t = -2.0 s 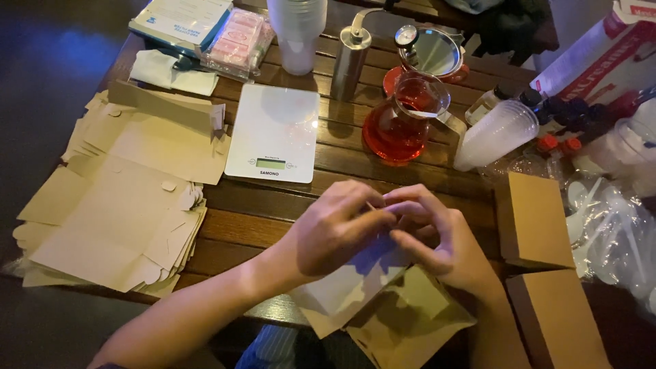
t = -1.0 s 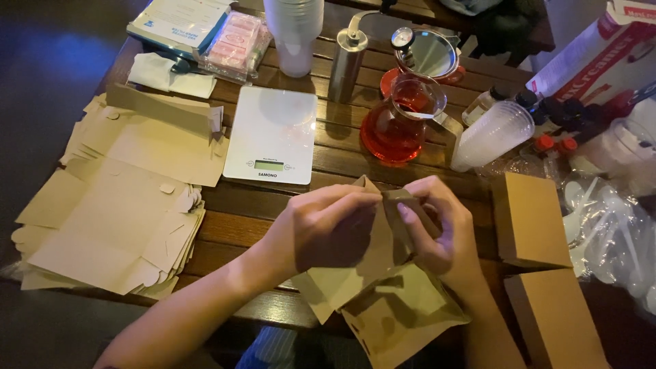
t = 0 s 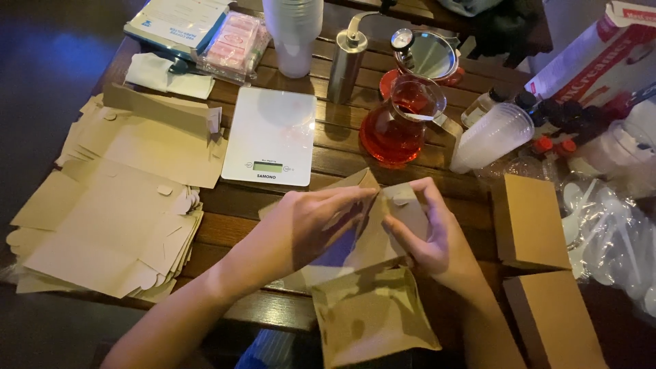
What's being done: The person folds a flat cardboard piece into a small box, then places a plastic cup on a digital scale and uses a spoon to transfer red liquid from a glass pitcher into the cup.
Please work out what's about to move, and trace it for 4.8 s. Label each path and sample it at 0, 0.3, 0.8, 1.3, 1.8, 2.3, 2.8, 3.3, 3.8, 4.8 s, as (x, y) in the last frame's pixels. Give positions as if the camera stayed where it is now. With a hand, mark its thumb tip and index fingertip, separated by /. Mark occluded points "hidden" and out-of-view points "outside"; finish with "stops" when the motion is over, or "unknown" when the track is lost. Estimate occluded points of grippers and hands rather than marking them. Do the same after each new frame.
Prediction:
brown cardboard box: (359, 264) (344, 242) (347, 256) (346, 261) (313, 235) (323, 230) stops
left hand: (359, 216)/(378, 191) (368, 224)/(397, 190) (364, 211)/(367, 180) (374, 225)/(385, 195) (378, 230)/(384, 200) (380, 233)/(379, 208) (384, 235)/(370, 217) (383, 238)/(370, 218) stops
right hand: (381, 218)/(395, 193) (387, 211)/(410, 186) (393, 233)/(404, 205) (389, 234)/(398, 212) (397, 222)/(399, 220) (393, 229)/(398, 229) stops

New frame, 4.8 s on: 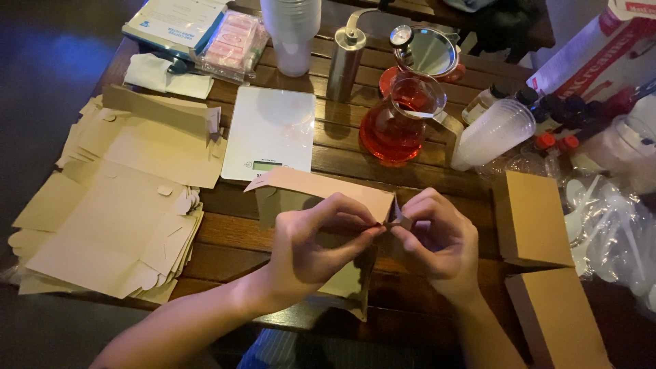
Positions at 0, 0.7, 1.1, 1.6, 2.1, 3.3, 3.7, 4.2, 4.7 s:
brown cardboard box: (324, 233) (325, 231) (326, 232) (323, 226) (324, 227) (372, 226) (365, 220) (370, 229) (375, 246)
left hand: (380, 236)/(370, 223) (385, 237)/(364, 221) (385, 239)/(365, 224) (383, 243)/(369, 233) (375, 243)/(372, 233) (351, 193)/(351, 182) (329, 170)/(318, 166) (350, 200)/(349, 190) (378, 242)/(372, 220)
right hand: (393, 229)/(401, 231) (398, 226)/(406, 233) (396, 229)/(402, 231) (395, 224)/(400, 228) (391, 225)/(399, 220) (450, 202)/(463, 196) (434, 206)/(455, 186) (421, 219)/(453, 195) (412, 241)/(397, 227)

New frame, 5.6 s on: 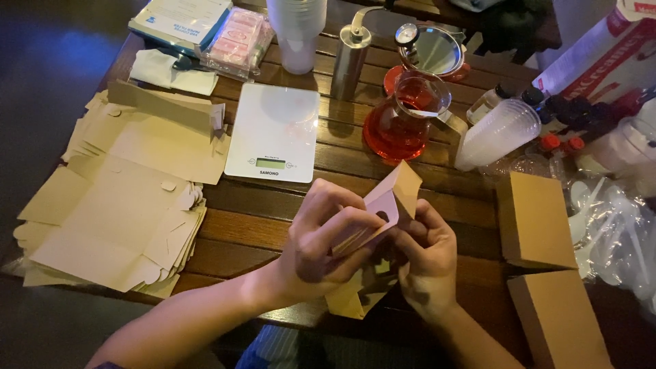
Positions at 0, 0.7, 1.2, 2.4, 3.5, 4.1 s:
brown cardboard box: (377, 238) (382, 241) (381, 241) (395, 244) (389, 239) (351, 213)
left hand: (378, 238)/(378, 220) (378, 237)/(379, 223) (379, 238)/(375, 228) (393, 254)/(388, 243) (370, 225)/(384, 206) (305, 186)/(335, 155)
right hand: (386, 227)/(398, 213) (392, 233)/(387, 226) (389, 232)/(388, 233) (404, 246)/(407, 235) (387, 234)/(380, 218) (369, 255)/(373, 230)

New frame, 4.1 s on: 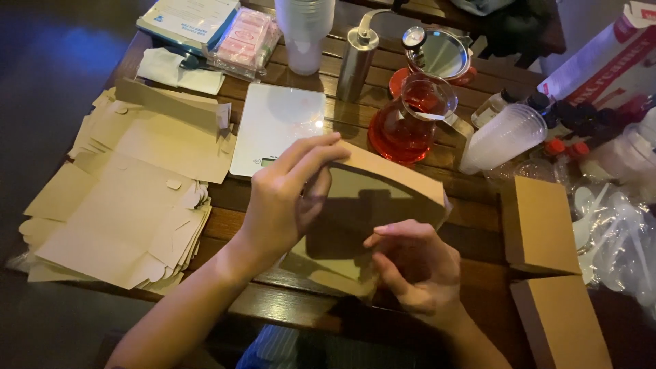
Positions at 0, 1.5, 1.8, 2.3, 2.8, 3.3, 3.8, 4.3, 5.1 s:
brown cardboard box: (359, 215) (361, 247) (364, 239) (362, 217) (292, 162) (246, 128) (219, 97) (222, 98) (283, 142)
white digital scale: (279, 127) (279, 127) (279, 127) (279, 127) (279, 127) (297, 152) (284, 143) (318, 167) (346, 265)
left hand: (312, 187)/(344, 157) (347, 185)/(333, 176) (358, 198)/(342, 183) (332, 187)/(342, 155) (252, 125)/(257, 91) (192, 96)/(192, 60) (170, 81)/(151, 44) (173, 74)/(158, 46) (242, 102)/(242, 70)
right hand: (376, 257)/(380, 233) (372, 254)/(351, 233) (387, 235)/(362, 215) (385, 236)/(370, 220) (407, 219)/(392, 213) (307, 221)/(298, 174) (292, 187)/(284, 163) (350, 211)/(324, 190) (366, 325)/(354, 299)

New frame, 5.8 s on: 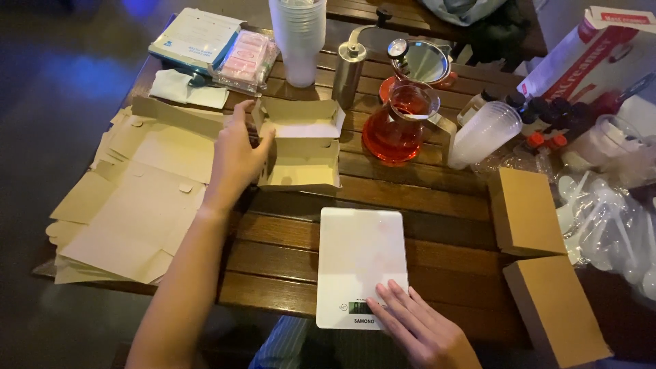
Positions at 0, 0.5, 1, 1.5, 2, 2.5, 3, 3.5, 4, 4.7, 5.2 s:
clear plastic cup: hidden hidden hidden (499, 125) (507, 126) (519, 119) (505, 142) (376, 247) (371, 242) stops
left hand: (271, 129)/(254, 103) (269, 126)/(256, 100) (260, 118)/(245, 83) (317, 147)/(324, 119) (321, 148)/(328, 127) (322, 149)/(330, 126) (328, 160)/(327, 166) (324, 246)/(311, 237) (318, 254)/(304, 252) (320, 238)/(320, 235) (343, 189)/(339, 194)
right hand: (391, 331)/(370, 302) (393, 290)/(395, 259) (513, 109)/(533, 81) (478, 119)/(526, 93) (491, 123)/(539, 97) (501, 114)/(556, 96) (486, 160)/(534, 108) (375, 272)/(352, 239) (388, 269)/(359, 211) (403, 203)/(389, 196) (431, 151)/(456, 117)

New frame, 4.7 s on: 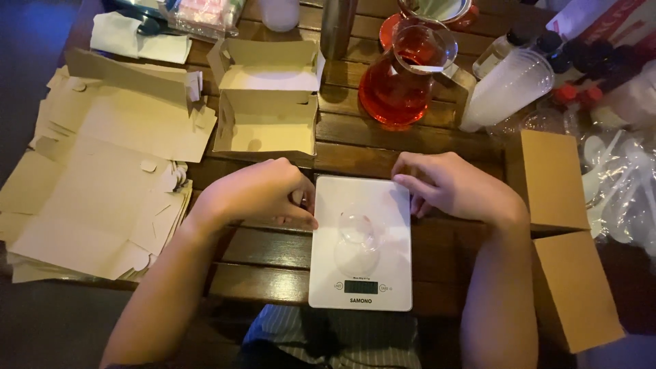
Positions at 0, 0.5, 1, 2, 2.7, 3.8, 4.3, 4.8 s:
glass pitcher of red liquid: (403, 79) (403, 79) (403, 79) (380, 115) (375, 124) (379, 142) (380, 141) (383, 146)
white plastic spoon: (425, 68) (425, 68) (425, 68) (425, 68) (425, 68) (392, 160) (400, 151) (407, 154)
left hand: (306, 222)/(307, 216) (331, 167)/(326, 173) (323, 146)/(316, 155) (382, 161)/(369, 63) (376, 155)/(371, 84) (395, 172)/(392, 104) (395, 189)/(396, 113) (401, 190)/(405, 131)
right hand: (404, 177)/(386, 167) (440, 113)/(475, 67) (455, 104)/(458, 69) (443, 135)/(430, 100) (424, 160)/(430, 109) (410, 161)/(399, 160) (420, 191)/(409, 171) (430, 177)/(418, 171)

